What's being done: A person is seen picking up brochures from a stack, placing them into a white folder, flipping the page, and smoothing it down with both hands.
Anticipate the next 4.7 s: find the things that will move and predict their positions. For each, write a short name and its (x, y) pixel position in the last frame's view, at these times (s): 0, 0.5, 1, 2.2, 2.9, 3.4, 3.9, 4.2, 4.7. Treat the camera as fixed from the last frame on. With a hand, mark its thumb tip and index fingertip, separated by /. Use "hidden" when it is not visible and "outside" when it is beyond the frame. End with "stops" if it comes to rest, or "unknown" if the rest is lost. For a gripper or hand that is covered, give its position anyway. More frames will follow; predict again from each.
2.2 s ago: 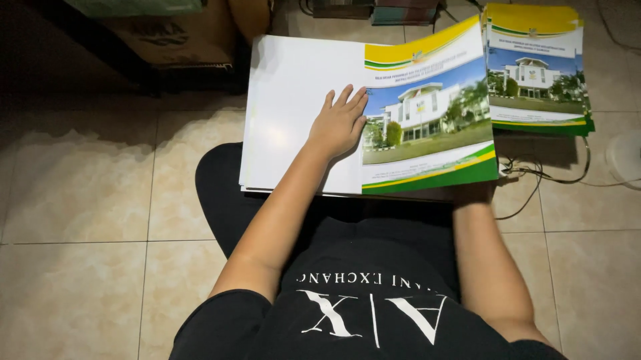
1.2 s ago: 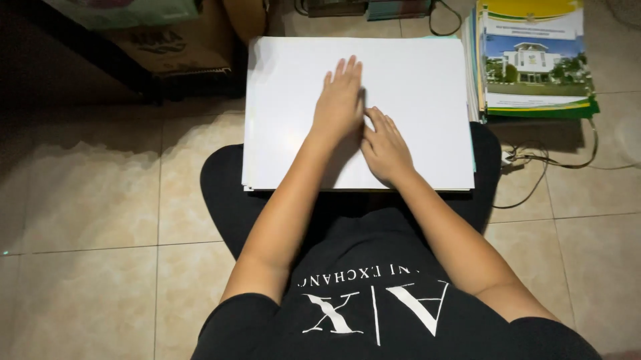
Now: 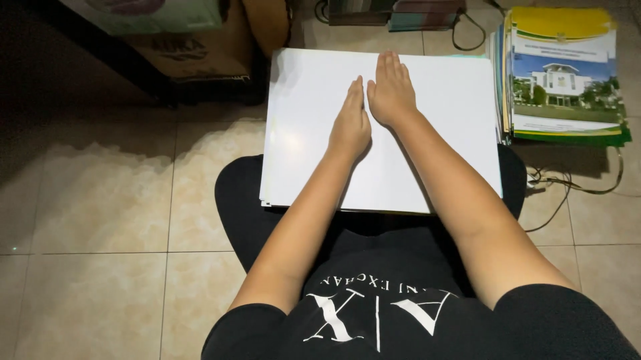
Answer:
left hand: (358, 112)/(361, 81) (354, 107)/(357, 81) (358, 109)/(352, 82) (350, 107)/(350, 80) (345, 108)/(343, 80) (388, 151)/(382, 124) (379, 109)/(376, 84) (356, 101)/(358, 77) (354, 99)/(353, 78)
right hand: (374, 83)/(385, 56) (368, 167)/(379, 137) (363, 106)/(378, 80) (368, 170)/(382, 144) (415, 108)/(435, 91) (416, 117)/(434, 98) (414, 120)/(433, 101) (386, 151)/(394, 124) (368, 87)/(374, 62)

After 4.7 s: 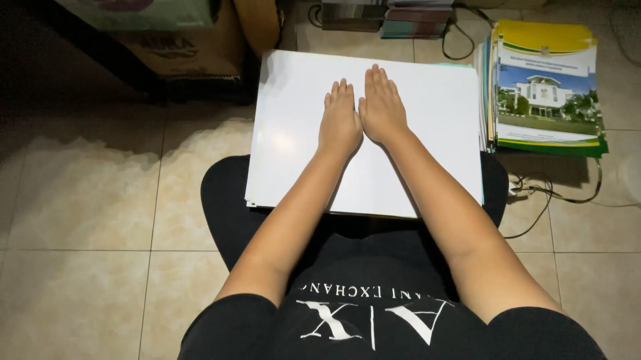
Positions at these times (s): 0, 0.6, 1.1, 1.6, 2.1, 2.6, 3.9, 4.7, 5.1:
left hand: (350, 108)/(349, 88) (349, 115)/(347, 87) (349, 114)/(348, 85) (359, 110)/(352, 99) (345, 113)/(348, 85) (341, 119)/(343, 92) (370, 114)/(366, 86) (346, 119)/(349, 95) (345, 119)/(346, 96)
right hand: (364, 97)/(370, 73) (363, 121)/(374, 92) (368, 135)/(379, 105) (362, 104)/(376, 76) (363, 146)/(376, 118) (376, 93)/(390, 70) (404, 130)/(425, 108) (367, 83)/(374, 62) (360, 190)/(364, 160)

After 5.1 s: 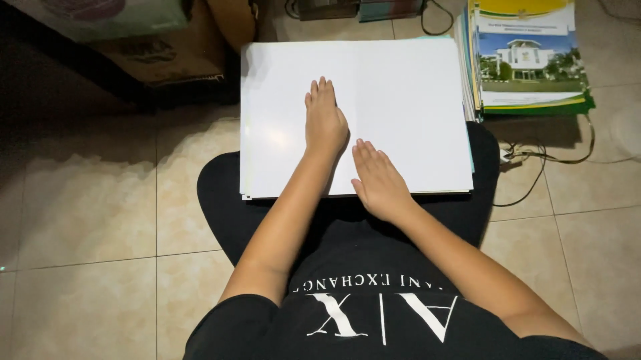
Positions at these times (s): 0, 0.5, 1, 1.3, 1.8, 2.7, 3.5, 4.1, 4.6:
yellow and green brochure folder: (355, 117) (350, 107) (379, 114) (393, 104) (393, 97) (277, 130) stops
yellow and green brochure folder: (531, 52) (531, 52) (531, 52) (531, 52) (537, 49) (463, 106) (415, 119) stops
left hand: (330, 108)/(329, 84) (327, 106)/(323, 84) (360, 90)/(348, 69) (362, 79)/(357, 55) (335, 96)/(330, 76) (348, 99)/(345, 81) (371, 127)/(359, 91) stops
right hand: (353, 179)/(354, 148) (360, 83)/(362, 59) (382, 160)/(384, 131) (400, 158)/(401, 127) (492, 117)/(494, 110) (438, 153)/(440, 151) (472, 150)/(477, 126) (473, 150)/(477, 126) (473, 135)/(477, 119)

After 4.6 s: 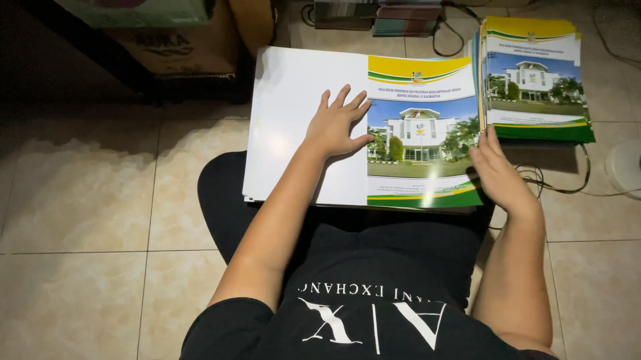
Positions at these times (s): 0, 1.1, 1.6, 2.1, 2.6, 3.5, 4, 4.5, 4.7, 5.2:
yellow and green brochure folder: (423, 132) (366, 130) (364, 124) (357, 123) (359, 123) (358, 124) (360, 125) (361, 116) (360, 122) (359, 121)
left hand: (372, 139)/(368, 101) (324, 87)/(328, 62) (350, 99)/(345, 76) (349, 100)/(340, 75) (338, 99)/(341, 75) (339, 102)/(338, 77) (345, 99)/(334, 75) (344, 93)/(335, 70) (332, 99)/(332, 72) (366, 126)/(360, 97)
right hand: (474, 152)/(479, 138) (365, 153)/(367, 124) (361, 149)/(358, 126) (354, 99)/(360, 75) (353, 137)/(360, 111) (354, 132)/(361, 104) (353, 97)/(365, 71) (350, 92)/(363, 64) (362, 63)/(376, 39) (400, 107)/(418, 86)

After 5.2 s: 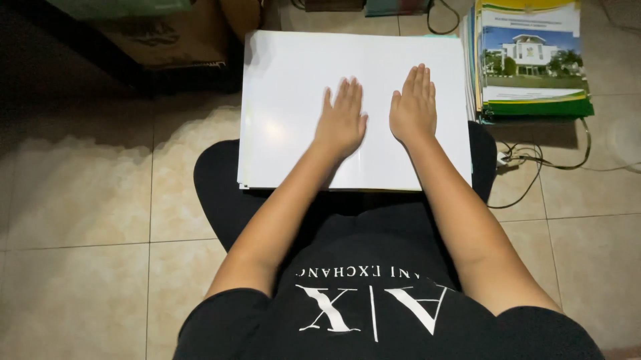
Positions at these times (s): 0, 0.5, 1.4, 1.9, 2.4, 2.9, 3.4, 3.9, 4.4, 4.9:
yellow and green brochure folder: (532, 55) (532, 55) (532, 55) (532, 55) (532, 55) (532, 55) (532, 55) (532, 55) (532, 55) (543, 42)
left hand: (363, 115)/(356, 85) (372, 66)/(364, 42) (338, 84)/(336, 56) (341, 83)/(336, 60) (339, 85)/(334, 62) (339, 84)/(334, 59) (373, 140)/(365, 112) (373, 73)/(360, 43) (364, 87)/(355, 64) (365, 84)/(355, 60)
right hand: (399, 94)/(417, 70) (400, 90)/(417, 71) (354, 109)/(356, 81) (354, 105)/(358, 74) (344, 83)/(357, 55) (414, 87)/(435, 68) (409, 89)/(424, 68) (407, 94)/(425, 72) (376, 142)/(387, 113) (490, 100)/(513, 86)

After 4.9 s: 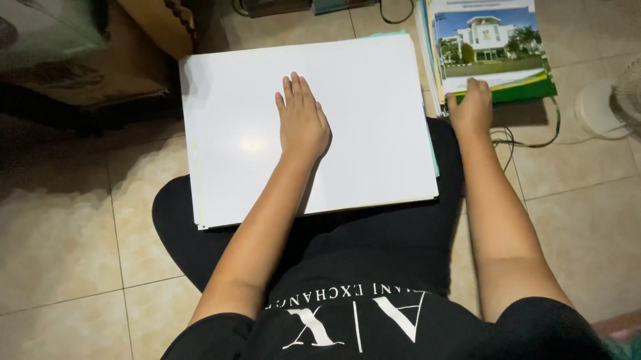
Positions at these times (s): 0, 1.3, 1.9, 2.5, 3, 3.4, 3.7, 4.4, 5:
yellow and green brochure folder: (306, 128) (250, 142) (250, 142) (250, 142) (250, 142) (250, 142) hidden hidden hidden
yellow and green brochure folder: (488, 38) (396, 95) (372, 132) (370, 130) (369, 135) (333, 113) (298, 147) (305, 134) (305, 133)
left hand: (316, 104)/(302, 81) (309, 108)/(310, 88) (327, 134)/(314, 103) (328, 136)/(321, 105) (327, 142)/(321, 109) (305, 123)/(312, 103) (158, 108)/(175, 70) (300, 108)/(295, 80) (290, 107)/(287, 80)
right hand: (448, 97)/(468, 82) (453, 130)/(459, 114) (440, 165)/(443, 141) (440, 164)/(441, 141) (482, 112)/(433, 116) (372, 154)/(367, 141) (319, 159)/(321, 132) (314, 123)/(309, 95) (317, 142)/(315, 112)

